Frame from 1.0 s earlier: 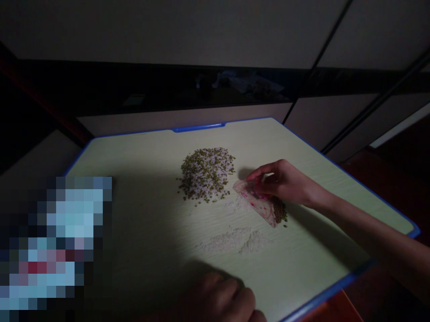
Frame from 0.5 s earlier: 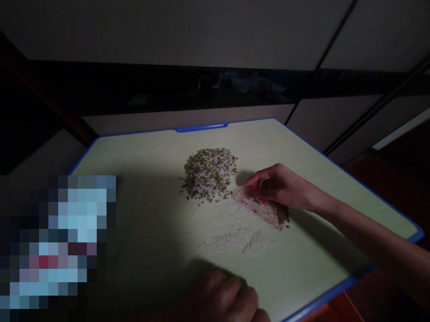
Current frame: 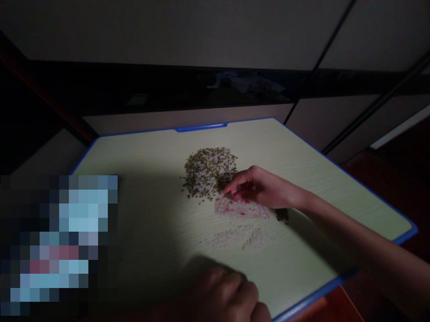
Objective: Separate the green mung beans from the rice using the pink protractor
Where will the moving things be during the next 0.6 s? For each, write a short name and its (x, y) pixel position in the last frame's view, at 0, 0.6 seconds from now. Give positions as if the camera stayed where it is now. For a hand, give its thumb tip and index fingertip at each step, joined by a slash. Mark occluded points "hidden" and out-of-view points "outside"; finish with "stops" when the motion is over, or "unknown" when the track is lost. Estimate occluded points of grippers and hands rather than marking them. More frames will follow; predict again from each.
pink transparent protractor: (242, 207) (251, 204)
right hand: (238, 198)/(222, 199) (251, 195)/(235, 191)

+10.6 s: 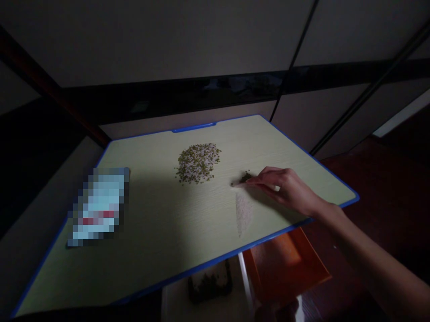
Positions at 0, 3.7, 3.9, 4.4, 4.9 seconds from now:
pink transparent protractor: (253, 189) (258, 196) (264, 206) (276, 223) (280, 209)
orange plastic tray: (284, 266) hidden hidden hidden (296, 265)
small pile of white rice: (243, 213) (268, 211) (272, 219) (280, 240) (272, 253)
right hand: (259, 185)/(241, 186) (255, 189)/(248, 189) (259, 199)/(253, 199) (271, 213)/(262, 211) (275, 201)/(266, 202)

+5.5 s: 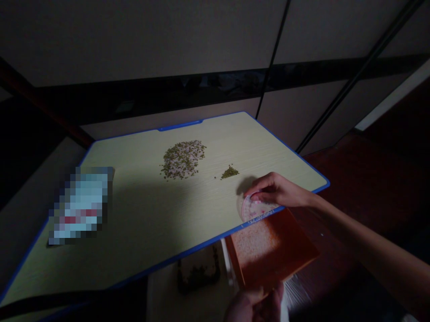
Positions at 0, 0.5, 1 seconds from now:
left hand: (261, 286)/(265, 277) (252, 273)/(261, 270) (261, 280)/(265, 270)

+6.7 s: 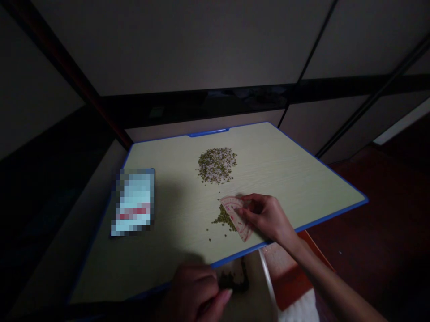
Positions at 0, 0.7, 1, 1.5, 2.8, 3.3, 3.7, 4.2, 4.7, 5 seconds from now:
pink transparent protractor: (236, 215) (193, 231) (201, 231) (228, 219) (220, 194) (220, 201) (218, 210) (215, 173) (191, 162) (182, 158)
right hand: (238, 210)/(237, 203) (198, 228)/(193, 221) (207, 226)/(200, 220) (233, 214)/(228, 206) (225, 188)/(213, 189) (224, 193)/(212, 196) (223, 204)/(209, 207) (218, 168)/(214, 163) (196, 155)/(191, 152) (188, 154)/(186, 151)

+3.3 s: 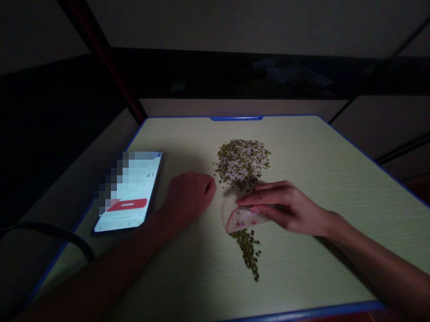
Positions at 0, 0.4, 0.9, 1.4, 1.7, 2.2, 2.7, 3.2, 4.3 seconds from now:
pink transparent protractor: (245, 219) (240, 235) (243, 174) (210, 150) (198, 143) (196, 148) (197, 154) (195, 158) (196, 165)
left hand: (211, 180)/(206, 192) (207, 179)/(202, 190) (194, 174)/(191, 182) (194, 174)/(193, 182) (195, 175)/(193, 183) (195, 175)/(194, 183) (198, 169)/(195, 184) (158, 144)/(160, 164) (161, 145)/(162, 164)
right hand: (252, 208)/(232, 208) (249, 226)/(226, 225) (248, 167)/(244, 158) (217, 142)/(212, 137) (208, 140)/(205, 134) (200, 142)/(198, 138) (199, 149)/(196, 145) (195, 152)/(193, 149) (197, 159)/(194, 157)

